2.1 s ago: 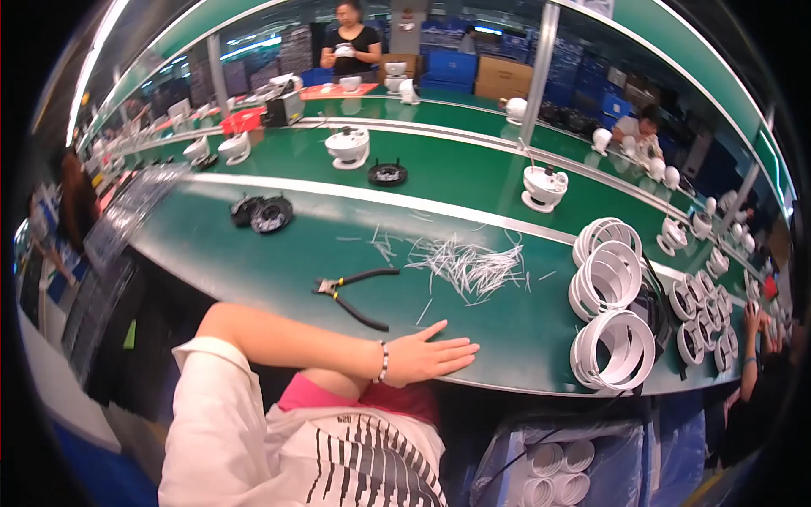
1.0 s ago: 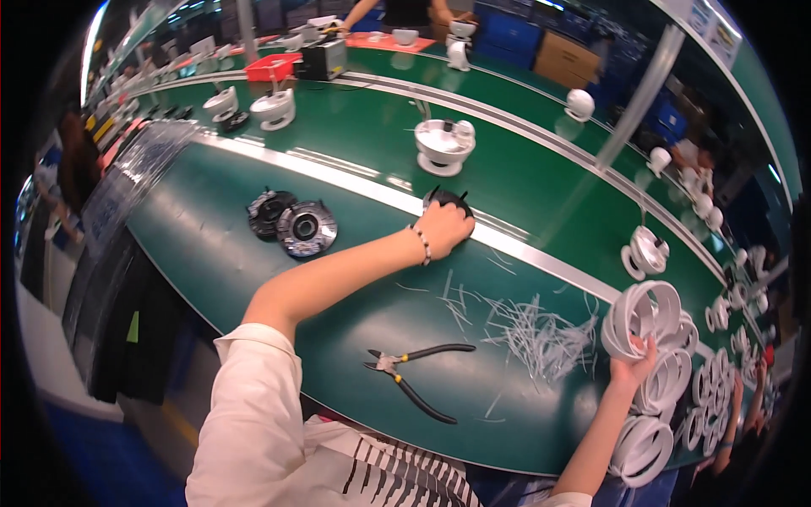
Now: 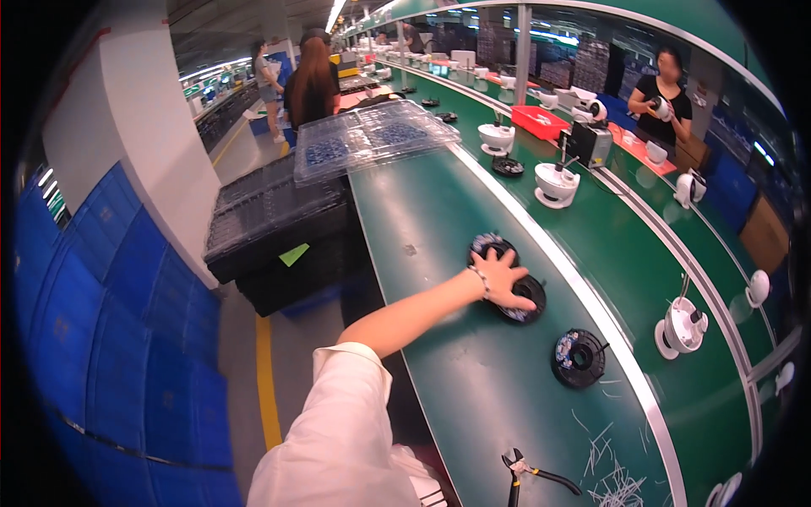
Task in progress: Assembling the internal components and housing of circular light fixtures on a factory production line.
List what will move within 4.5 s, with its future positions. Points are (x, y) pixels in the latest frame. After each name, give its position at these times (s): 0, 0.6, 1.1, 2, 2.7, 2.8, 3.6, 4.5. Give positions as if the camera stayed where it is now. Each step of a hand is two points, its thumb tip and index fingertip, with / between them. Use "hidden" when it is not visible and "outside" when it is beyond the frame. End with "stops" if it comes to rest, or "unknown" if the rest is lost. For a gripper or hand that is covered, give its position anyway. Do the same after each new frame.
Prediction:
black and yellow cutting pliers: (522, 474) (522, 474) (522, 474) (549, 483) (757, 381) (760, 377) (735, 385) (744, 418)
left hand: (528, 310)/(523, 271) (573, 282)/(591, 235) (609, 312)/(641, 272) (558, 433)/(584, 431) (479, 346)/(494, 337) (473, 365)/(489, 355) (459, 421)/(479, 398) (723, 402)/(720, 402)

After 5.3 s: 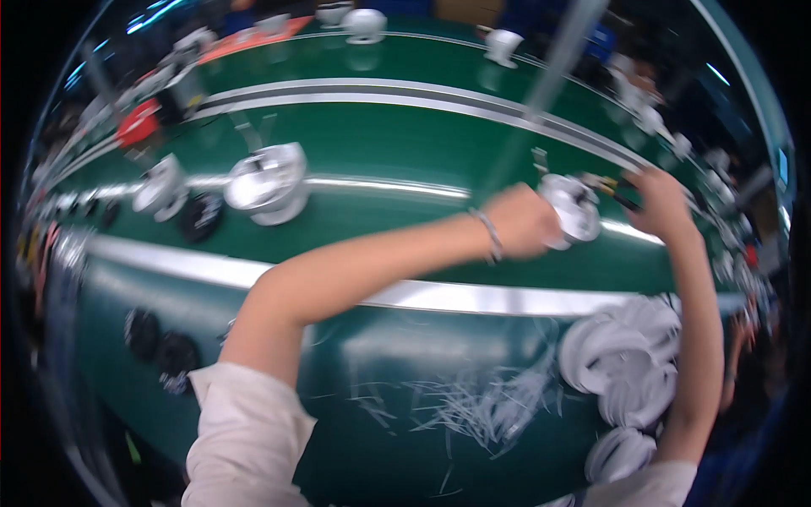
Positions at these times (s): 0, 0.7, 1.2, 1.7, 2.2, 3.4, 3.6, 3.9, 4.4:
black and yellow cutting pliers: (608, 186) (357, 105) (317, 143) (430, 96) (553, 361) (246, 112) (241, 128) (256, 138) (281, 141)
black disc with circuit board: (200, 215) (200, 215) (200, 215) (200, 215) (257, 216) (187, 364) stops
left hand: (540, 236)/(543, 238) (261, 176)/(258, 177) (281, 145)/(276, 141) (320, 236)/(324, 211) (275, 233)/(277, 210) (163, 223)/(160, 201) (223, 181)/(223, 176) (239, 159)/(235, 160) (243, 156)/(242, 156)
right hand: (631, 207)/(624, 183) (405, 114)/(383, 86) (354, 139)/(335, 120) (458, 108)/(445, 80) (536, 379)/(555, 350) (296, 100)/(262, 82) (282, 113)/(263, 101) (291, 124)/(273, 113) (317, 135)/(305, 121)

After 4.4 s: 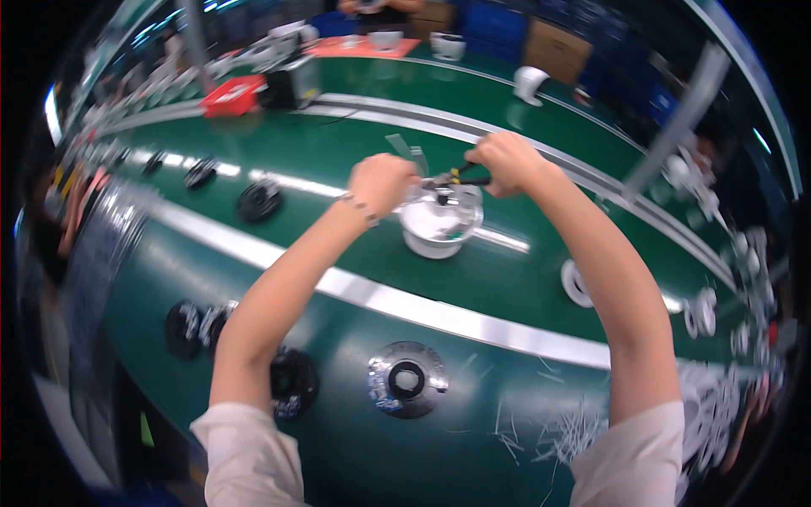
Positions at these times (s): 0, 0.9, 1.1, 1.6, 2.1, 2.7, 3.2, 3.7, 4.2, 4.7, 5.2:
black and yellow cutting pliers: (455, 177) (505, 467) (540, 490) stops
stack of white plastic rings: hidden outside outside outside outside outside outside outside outside (635, 485) (640, 475)
left hand: (412, 179)/(408, 178) outside outside outside outside/(499, 506) outside/(498, 502) outside/(496, 503) outside/(494, 503) outside/(481, 506) outside outside
right hand: (491, 183)/(480, 166) (484, 483)/(518, 465) outside/(554, 499) outside outside outside outside outside outside (638, 497)/(638, 493) (642, 497)/(642, 479)

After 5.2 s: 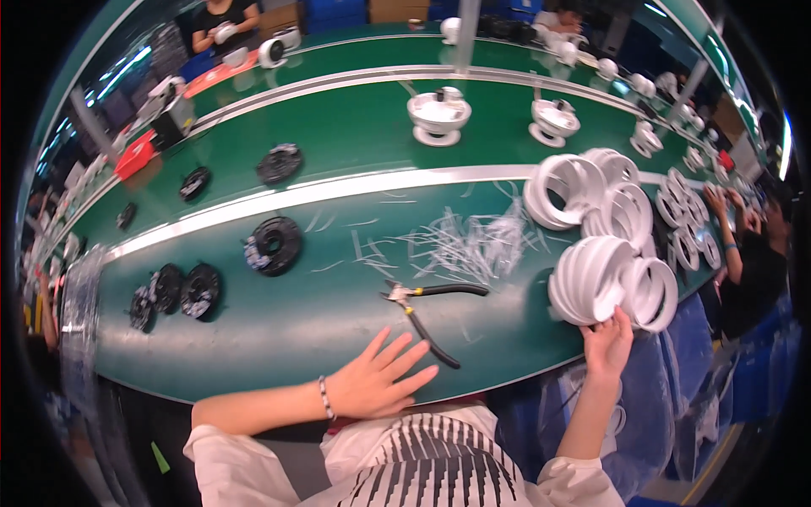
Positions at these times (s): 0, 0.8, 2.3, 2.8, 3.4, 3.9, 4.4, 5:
stack of white plastic rings: (593, 280) (585, 262) stops
stack of white plastic rings: (607, 420) (607, 420) (607, 420) (607, 420) (608, 421) (598, 426) (573, 459) (625, 371)
black disc with circuit board: (279, 164) (276, 168) (222, 233) stops
black disc with circuit board: (194, 184) (194, 184) (152, 333) hidden hidden hidden hidden (166, 338)
left hand: (407, 397)/(432, 363) (280, 171)/(282, 167) (163, 360)/(155, 351) (354, 349)/(336, 308) (520, 355)/(564, 339) (543, 347)/(580, 335) (563, 362)/(593, 345) (537, 392)/(587, 380)
right hand: (619, 307)/(610, 292) (564, 368)/(591, 343) (465, 357)/(502, 314) (565, 394)/(598, 386) (593, 425)/(608, 423) (581, 421)/(591, 421) (551, 446)/(561, 448) (632, 396)/(632, 373)

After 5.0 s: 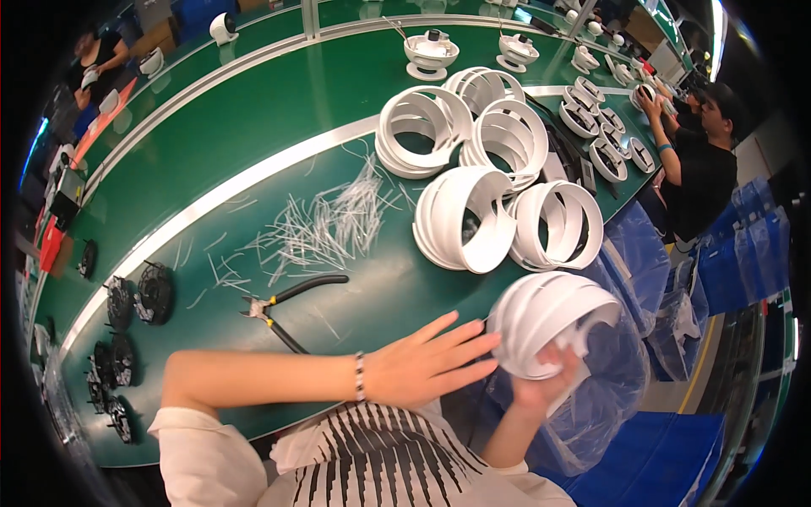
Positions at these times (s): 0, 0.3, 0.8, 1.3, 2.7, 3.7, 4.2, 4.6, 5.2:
stack of white plastic rings: (553, 323) (497, 304) (483, 291) (466, 283) stops
black disc with circuit board: (86, 259) (86, 259) (86, 259) (86, 259) (123, 224) (121, 244) (120, 232) (150, 236) (149, 246)
white plastic housing ring: hidden hidden hidden hidden (510, 302) (261, 333) (209, 290) (210, 222) (184, 253)
left hand: (439, 379)/(491, 360) (362, 386)/(375, 368) (324, 387)/(316, 344) outside (122, 226)/(108, 224) (177, 232)/(182, 211) (196, 245)/(189, 221) (214, 274)/(240, 223) (193, 226)/(240, 214)
right hand: (571, 349)/(564, 322) (518, 310)/(516, 292) (531, 313)/(546, 283) unknown

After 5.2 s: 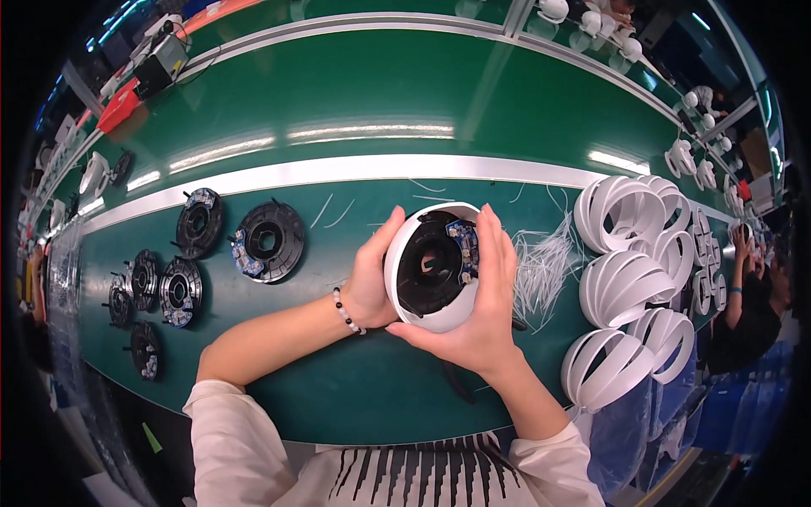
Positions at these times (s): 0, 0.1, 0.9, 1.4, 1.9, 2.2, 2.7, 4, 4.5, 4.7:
black disc with circuit board: (269, 241) (269, 241) (269, 241) (269, 241) (273, 244) (287, 254) (351, 207) (386, 297) (388, 300) (399, 294)
black disc with circuit board: (435, 264) (428, 265) (641, 281) (428, 108) (395, 122) stops
white plastic housing ring: (435, 267) (429, 270) (550, 246) (430, 108) (398, 121) stops
white plastic housing ring: hidden hidden hidden (624, 376) (493, 336) (445, 343) (470, 312) (396, 297) (398, 295) (408, 290)
left hand: (389, 200)/(454, 216) (375, 194)/(459, 217) (406, 173)/(448, 169) (395, 84)/(400, 89) (281, 232)/(281, 192) (291, 231)/(284, 209) (350, 224)/(336, 185) (331, 227)/(423, 234) (334, 253)/(416, 242) (372, 266)/(424, 237)
right hand: (399, 321)/(488, 212) (398, 325)/(486, 213) (424, 379)/(529, 317) (632, 366)/(626, 370) (515, 397)/(515, 389) (461, 403)/(466, 356) (444, 382)/(525, 253) (384, 369)/(422, 235) (373, 362)/(447, 224) (362, 339)/(464, 241)

